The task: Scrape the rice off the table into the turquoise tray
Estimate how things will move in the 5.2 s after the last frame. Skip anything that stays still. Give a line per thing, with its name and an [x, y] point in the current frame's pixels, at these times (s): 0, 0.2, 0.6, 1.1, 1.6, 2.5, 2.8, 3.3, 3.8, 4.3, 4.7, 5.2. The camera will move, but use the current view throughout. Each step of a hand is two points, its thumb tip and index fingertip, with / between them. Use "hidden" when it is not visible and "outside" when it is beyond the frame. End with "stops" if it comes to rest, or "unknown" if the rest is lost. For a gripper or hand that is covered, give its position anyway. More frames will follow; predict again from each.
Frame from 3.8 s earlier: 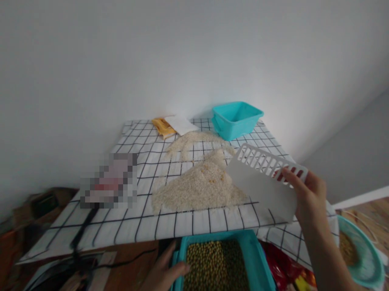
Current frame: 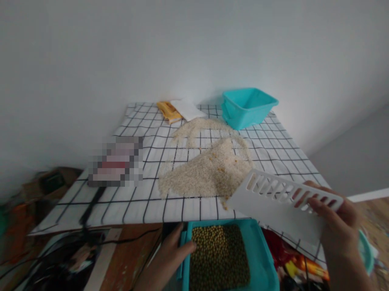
white slotted plastic scraper: [282, 207] [282, 206] [283, 205] [285, 202] [283, 208] [287, 208] [288, 207] [281, 206] [281, 203] [278, 205] [270, 205] [279, 184]
left hand: [193, 245]/[199, 227] [192, 243]/[196, 224] [193, 242]/[196, 223] stops

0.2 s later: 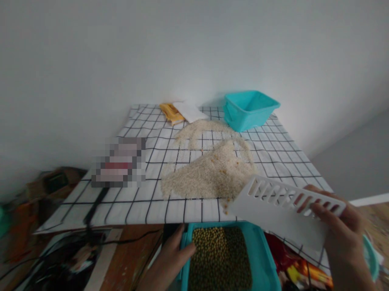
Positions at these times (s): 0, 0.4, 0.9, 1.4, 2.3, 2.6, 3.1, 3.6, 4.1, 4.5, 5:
white slotted plastic scraper: [284, 209] [285, 207] [287, 204] [285, 210] [289, 210] [290, 210] [283, 208] [282, 206] [280, 207] [271, 207] [281, 187]

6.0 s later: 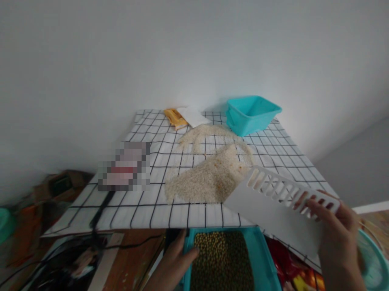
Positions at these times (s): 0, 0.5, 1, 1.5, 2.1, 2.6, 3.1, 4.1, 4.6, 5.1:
white slotted plastic scraper: [281, 209] [275, 193] [281, 198] [278, 207] [268, 204] [286, 197] [288, 176] [299, 194] [290, 178] [273, 166]
right hand: [306, 201]/[313, 209] [298, 189]/[301, 199] [306, 195]/[309, 201] [302, 200]/[302, 201] [289, 195]/[290, 193] [315, 193]/[317, 200] [310, 168]/[310, 175] [325, 187]/[332, 198] [315, 172]/[315, 175] [295, 158]/[296, 164]

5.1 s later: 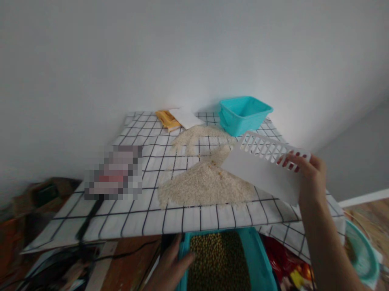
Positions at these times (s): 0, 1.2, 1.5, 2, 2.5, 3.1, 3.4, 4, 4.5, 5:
white slotted plastic scraper: [266, 166] [263, 192] [261, 196] [262, 162] [234, 135] [231, 139] [231, 139] [237, 144] [271, 160] [272, 189]
right hand: [287, 157]/[288, 163] [283, 178]/[282, 182] [280, 182]/[279, 188] [281, 153]/[284, 161] [244, 121]/[246, 125] [239, 125]/[242, 130] [239, 126]/[242, 129] [250, 127]/[251, 132] [292, 147]/[291, 151] [293, 179]/[287, 181]

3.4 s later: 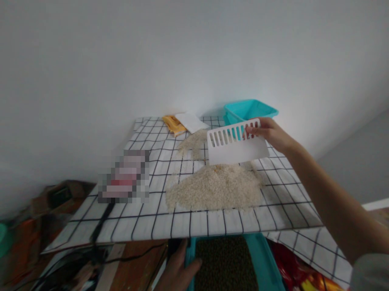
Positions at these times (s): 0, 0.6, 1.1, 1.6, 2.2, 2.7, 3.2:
white slotted plastic scraper: [237, 143] [243, 147] [278, 164] [280, 194] [275, 200] [281, 205] [272, 198]
turquoise tray of beans: [232, 265] [232, 266] [233, 271] stops
left hand: [194, 259]/[190, 237] [196, 257]/[194, 236] [198, 256]/[191, 235] [197, 259]/[193, 235] [199, 256]/[200, 233] stops
right hand: [245, 130]/[247, 133] [256, 131]/[257, 136] [300, 151]/[298, 155] [302, 184]/[295, 186] [297, 189]/[292, 193] [302, 194]/[299, 195] [293, 186]/[290, 188]

